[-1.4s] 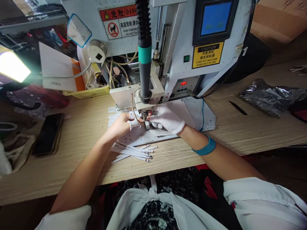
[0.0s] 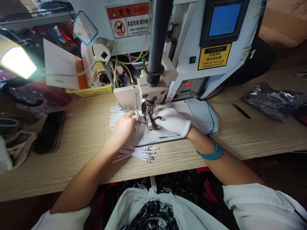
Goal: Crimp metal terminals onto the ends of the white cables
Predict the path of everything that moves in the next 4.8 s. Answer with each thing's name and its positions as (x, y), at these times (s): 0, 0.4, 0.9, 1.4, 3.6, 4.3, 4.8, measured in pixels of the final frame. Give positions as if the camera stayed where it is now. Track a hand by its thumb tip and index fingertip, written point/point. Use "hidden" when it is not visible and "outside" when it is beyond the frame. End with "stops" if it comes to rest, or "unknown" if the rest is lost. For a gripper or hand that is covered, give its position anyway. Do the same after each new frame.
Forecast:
left hand: (137, 124)/(139, 126) (130, 123)/(136, 122) (133, 119)/(137, 122) (150, 124)/(142, 127) unknown
right hand: (155, 120)/(153, 122) (154, 116)/(153, 116) (153, 118)/(152, 115) (150, 120)/(150, 116) (158, 117)/(154, 118) (153, 117)/(157, 115) (160, 115)/(154, 114)

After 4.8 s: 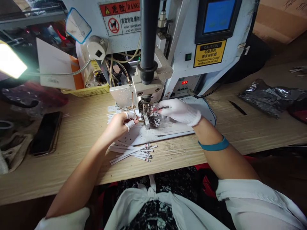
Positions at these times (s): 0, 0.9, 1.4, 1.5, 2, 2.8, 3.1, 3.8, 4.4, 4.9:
white cable: (134, 119) (136, 120) (136, 120) (136, 120) (136, 119) (135, 136) stops
white cable: hidden hidden hidden hidden hidden hidden (131, 116) (136, 122) (135, 119) (135, 119)
small metal terminal: (153, 109) (146, 117) (146, 117) (146, 117) (146, 118) (146, 131) stops
small metal terminal: hidden hidden hidden hidden hidden hidden hidden (156, 109) (146, 116) (146, 117)
left hand: (141, 121)/(135, 125) (145, 124)/(139, 126) (145, 123)/(143, 125) (145, 123)/(143, 126) (144, 123)/(143, 124) (136, 126)/(134, 129) (133, 123)/(133, 124) (131, 126)/(136, 127) (141, 123)/(137, 127) (145, 123)/(141, 126)
right hand: (157, 113)/(152, 113) (147, 119)/(148, 115) (147, 118)/(147, 114) (147, 118)/(147, 114) (146, 118)/(148, 114) (162, 115)/(161, 116) (161, 116)/(160, 117) (156, 111)/(157, 112) (146, 120)/(149, 114) (147, 119)/(149, 114)

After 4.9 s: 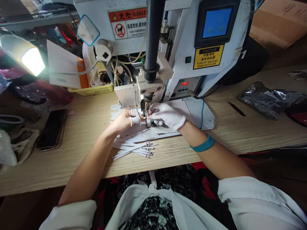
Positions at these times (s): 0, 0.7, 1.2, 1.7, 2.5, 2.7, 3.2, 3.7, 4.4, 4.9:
white cable: hidden hidden hidden hidden (136, 118) (136, 116) (138, 116) (138, 116) (139, 116) (139, 128)
left hand: (146, 121)/(143, 124) (145, 121)/(142, 124) (144, 124)/(138, 128) unknown
right hand: (149, 118)/(151, 113) (148, 118)/(151, 112) (153, 113)/(153, 109) (154, 113)/(150, 113) (149, 117)/(150, 114) (149, 116)/(150, 113) (149, 115)/(150, 113) (149, 116)/(150, 113) (148, 116)/(151, 112) (160, 107)/(155, 107)

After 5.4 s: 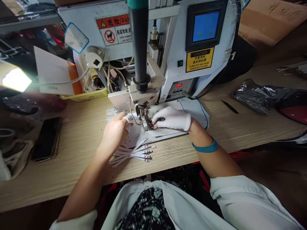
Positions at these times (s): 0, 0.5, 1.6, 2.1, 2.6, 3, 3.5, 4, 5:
white cable: hidden (131, 121) (133, 122) (134, 121) (135, 121) (134, 121) (133, 130) hidden hidden
left hand: (125, 126)/(130, 126) (130, 125)/(132, 128) (139, 126)/(136, 127) (140, 125)/(140, 126) (141, 126)/(139, 126) (141, 126)/(139, 126) (134, 130)/(133, 131) (135, 127)/(134, 127) (138, 123)/(135, 126)
right hand: (155, 123)/(152, 124) (150, 117)/(147, 117) (144, 122)/(145, 118) (144, 121)/(145, 117) (143, 121)/(145, 117) (144, 120)/(146, 116) (153, 123)/(151, 122) (144, 122)/(149, 118) (144, 120)/(146, 116)

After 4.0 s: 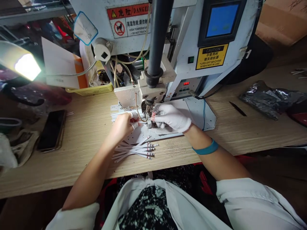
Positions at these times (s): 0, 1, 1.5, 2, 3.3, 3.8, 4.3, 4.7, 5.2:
small metal terminal: hidden hidden hidden hidden hidden hidden (153, 114) (150, 116) (148, 117)
left hand: (139, 124)/(137, 124) (143, 120)/(139, 123) (145, 122)/(144, 124) (146, 123)/(145, 124) (137, 123)/(137, 125) (136, 121)/(138, 124) (133, 124)/(138, 126) (138, 121)/(138, 124) (144, 123)/(143, 125)
right hand: (149, 120)/(154, 116) (148, 117)/(151, 114) (148, 118)/(151, 115) (148, 117)/(151, 115) (161, 111)/(156, 112) (157, 115)/(156, 114) (153, 116)/(155, 112) (149, 118)/(152, 114) (148, 119)/(150, 116)

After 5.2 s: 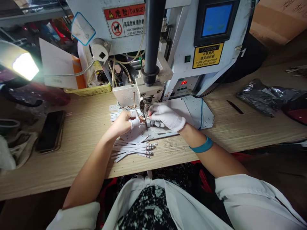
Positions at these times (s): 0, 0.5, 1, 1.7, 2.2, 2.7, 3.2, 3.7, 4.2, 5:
left hand: (143, 122)/(142, 124) (145, 121)/(140, 124) (144, 122)/(143, 124) (144, 124)/(139, 126) (137, 127)/(136, 127) (139, 124)/(139, 127) (143, 122)/(138, 125) (144, 121)/(144, 124) (144, 121)/(143, 124) (144, 124)/(139, 127)
right hand: (147, 118)/(149, 115) (147, 118)/(149, 114) (148, 117)/(149, 114) (153, 113)/(154, 111) (157, 117)/(155, 117) (155, 118)/(154, 120) (147, 117)/(148, 114) (147, 117)/(148, 113) (147, 117)/(149, 112) (153, 111)/(154, 109)

